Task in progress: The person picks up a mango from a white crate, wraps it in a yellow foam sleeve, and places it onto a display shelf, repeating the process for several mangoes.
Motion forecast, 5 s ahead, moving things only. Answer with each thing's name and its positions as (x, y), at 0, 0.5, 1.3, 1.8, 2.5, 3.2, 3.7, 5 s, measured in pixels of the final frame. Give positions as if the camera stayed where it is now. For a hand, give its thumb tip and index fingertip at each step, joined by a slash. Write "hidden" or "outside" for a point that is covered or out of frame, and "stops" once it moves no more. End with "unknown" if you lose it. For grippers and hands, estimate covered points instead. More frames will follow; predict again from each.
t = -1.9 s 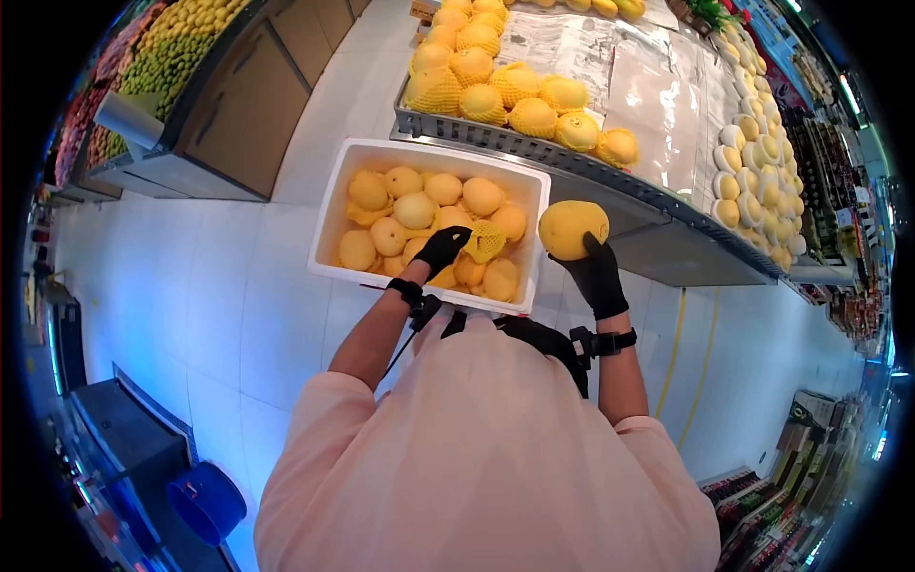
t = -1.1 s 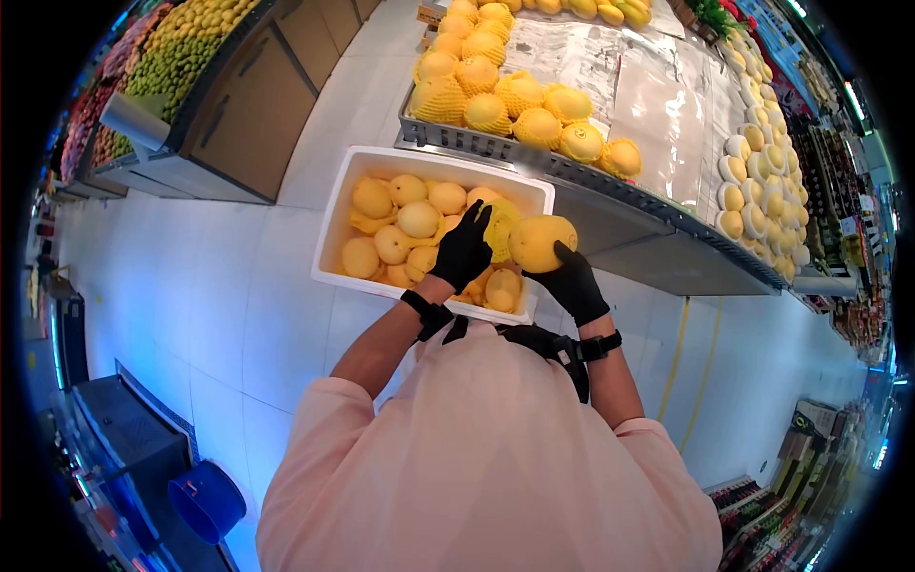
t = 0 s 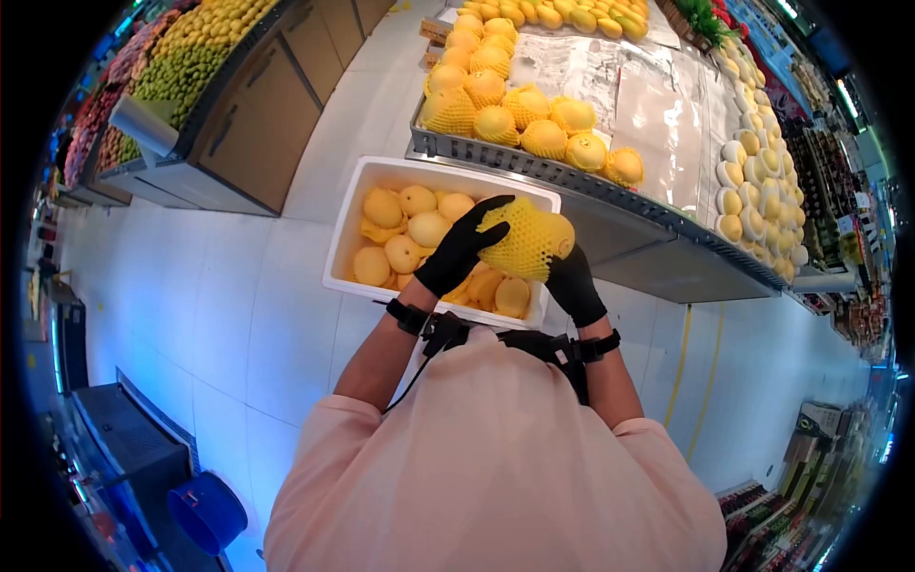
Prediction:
golden yellow mango: (540, 239) (537, 244) (507, 227) (529, 272) (600, 225) (624, 225) (661, 193) (611, 128)
yellow foam net sleeve: (518, 239) (517, 246) (483, 237) (500, 271) (571, 224) (598, 225) (638, 195) (601, 130)
left hand: (506, 226)/(511, 203) (507, 227)/(505, 213) (522, 260)/(509, 214) (514, 236)/(537, 242) (590, 242)/(580, 195) (620, 261)/(606, 209) (661, 230)/(642, 171) (564, 263)/(538, 239)
right hand: (537, 258)/(540, 234) (536, 261)/(545, 232) (556, 257)/(569, 220) (540, 305)/(544, 234) (593, 256)/(616, 201) (650, 246)/(648, 179) (672, 218)/(672, 168) (616, 146)/(612, 112)

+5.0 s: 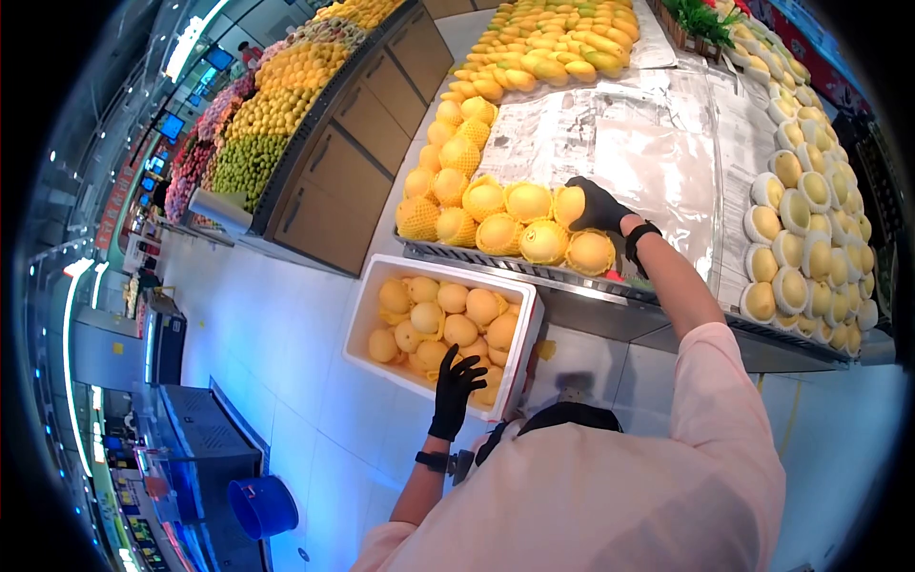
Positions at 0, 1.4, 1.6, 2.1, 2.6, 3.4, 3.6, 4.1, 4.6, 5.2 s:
pale yellow mango with sticker: (426, 317) (426, 317) (426, 317) (426, 317) (426, 317) (426, 317) (426, 317) (435, 315) (432, 317) (408, 307)
left hand: (470, 373)/(458, 347) (432, 356)/(431, 373) (415, 353)/(415, 370) (408, 335)/(409, 352) (417, 347)/(413, 359) (399, 349)/(402, 342) (412, 330)/(398, 311) (444, 322)/(427, 296) (440, 326)/(430, 300) (415, 322)/(404, 289)
right hand: (574, 228)/(569, 187) (617, 200)/(618, 211) (615, 253)/(616, 254) (550, 361)/(552, 364) (527, 397)/(525, 396) (489, 391)/(484, 390) (497, 386)/(493, 382) (520, 393)/(518, 393) (524, 391)/(523, 390) (499, 368)/(500, 365)

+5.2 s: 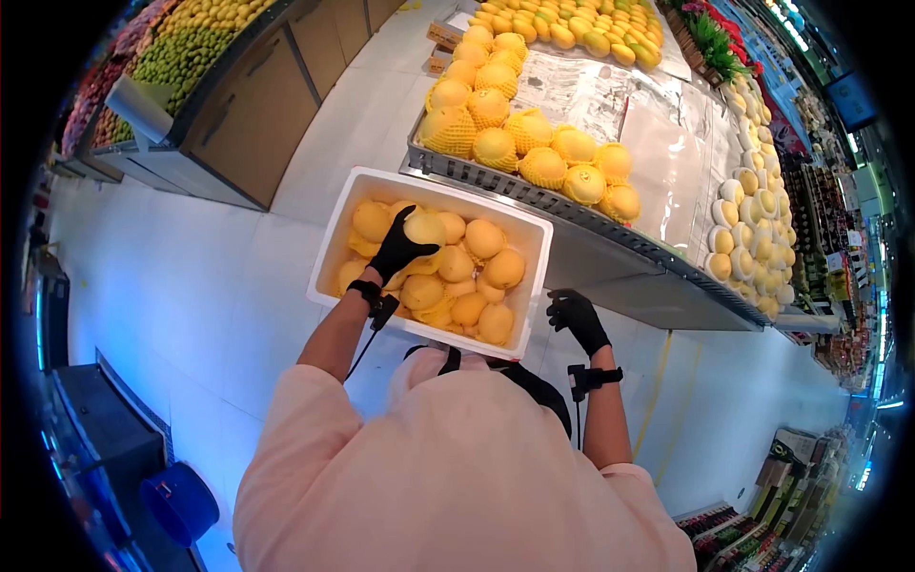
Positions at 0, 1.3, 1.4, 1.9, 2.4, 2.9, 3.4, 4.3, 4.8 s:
pale yellow mango with sticker: (423, 230) (453, 249) (447, 251) (464, 281) (472, 296) (481, 293) (510, 283) (567, 294) (542, 281)
yellow foam net sleeve: (424, 258) (424, 258) (424, 258) (424, 258) (424, 258) (424, 258) (424, 258) (425, 242) (438, 221)
left hand: (437, 249)/(416, 210) (449, 259)/(451, 230) (469, 282)/(450, 237) (440, 293)/(463, 248) (451, 308)/(472, 262) (457, 297)/(482, 266) (493, 273)/(493, 252) (435, 260)/(433, 249) (428, 230)/(423, 210)
right hand: (557, 299)/(550, 297) (512, 262)/(512, 235) (521, 264)/(518, 246) (493, 251)/(486, 234) (488, 260)/(480, 245) (515, 282)/(500, 266) (518, 295)/(513, 267) (579, 302)/(566, 282) (562, 286)/(542, 269)

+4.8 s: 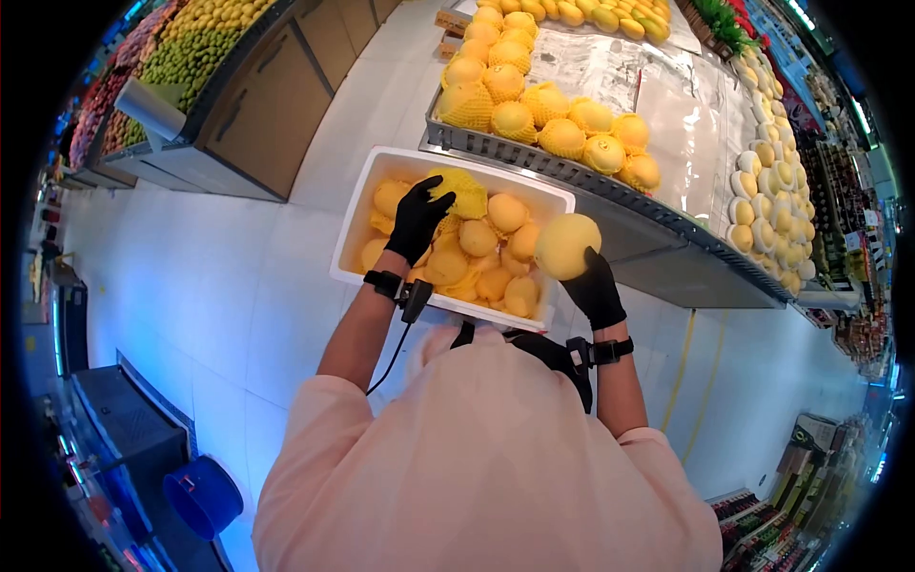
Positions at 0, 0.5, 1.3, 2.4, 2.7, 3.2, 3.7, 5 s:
pale yellow mango with sticker: (568, 246) (540, 239) (561, 237) (560, 233) (538, 234) (536, 236) (538, 233) (497, 223)
yellow foam net sleeve: (460, 192) (491, 214) (500, 243) (497, 237) (503, 216) (503, 214) (504, 208) (533, 232)
left hand: (451, 199)/(444, 181) (484, 215)/(483, 205) (472, 233)/(468, 224) (468, 239)/(476, 209) (499, 237)/(509, 209) (500, 251)/(516, 211) (515, 247)/(527, 205) (511, 257)/(486, 195)
right hand: (587, 249)/(566, 234) (565, 244)/(537, 226) (585, 241)/(555, 226) (569, 244)/(564, 224) (533, 251)/(550, 226) (520, 259)/(552, 219) (517, 259)/(555, 213) (540, 238)/(550, 212)

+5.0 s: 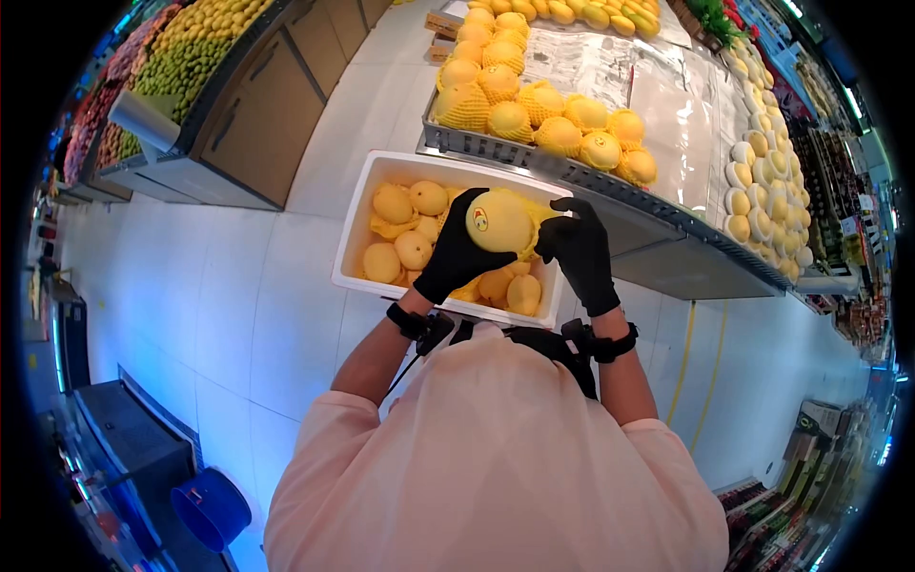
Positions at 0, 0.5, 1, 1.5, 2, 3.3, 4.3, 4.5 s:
pale yellow mango with sticker: (500, 222) (498, 222) (511, 224) (503, 222) (502, 232) (545, 244) (660, 243) (689, 225)
yellow foam net sleeve: (538, 229) (529, 243) (513, 257) (506, 262) (510, 264) (521, 247) (647, 238) (675, 221)
left hand: (516, 255)/(488, 194) (507, 257)/(487, 194) (494, 237)/(484, 190) (502, 256)/(487, 196) (477, 249)/(494, 213) (546, 277)/(530, 213) (654, 262)/(658, 210) (647, 252)/(649, 205)
right hand: (544, 235)/(553, 209) (512, 274)/(527, 199) (518, 262)/(527, 215) (528, 241)/(526, 216) (531, 240)/(540, 224) (543, 273)/(559, 216) (683, 253)/(681, 223) (702, 236)/(712, 213)

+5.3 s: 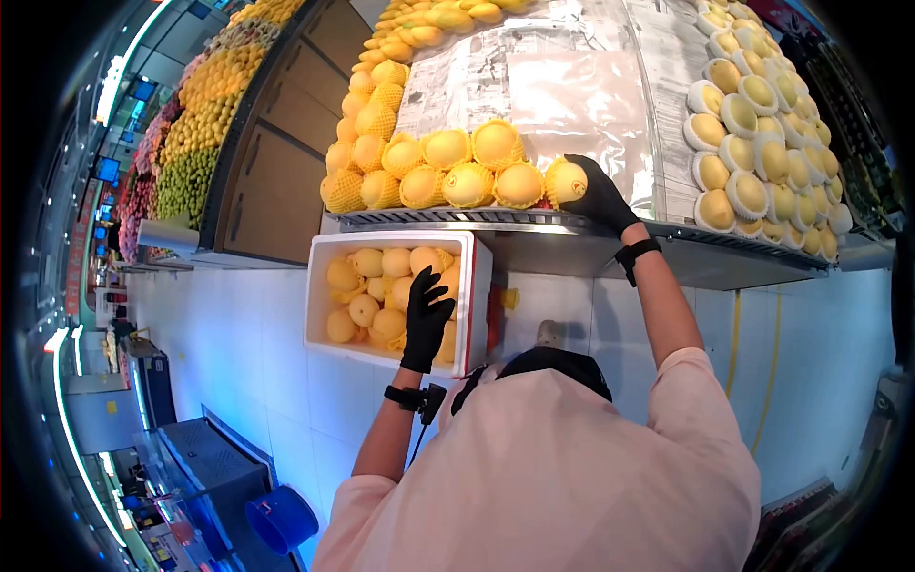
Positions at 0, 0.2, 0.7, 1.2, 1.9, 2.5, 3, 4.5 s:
left hand: (451, 305)/(432, 271) (453, 306)/(433, 273) (428, 295)/(432, 286) (378, 302)/(377, 321) (370, 314)/(373, 320) (378, 331)/(376, 319) (365, 314)/(375, 309) (349, 348)/(347, 334)
right hand: (564, 207)/(567, 158) (568, 209)/(572, 155) (588, 188)/(597, 151) (620, 193)/(615, 210) (534, 306)/(533, 300) (475, 350)/(476, 351) (456, 311)/(467, 302) (409, 276)/(431, 253)

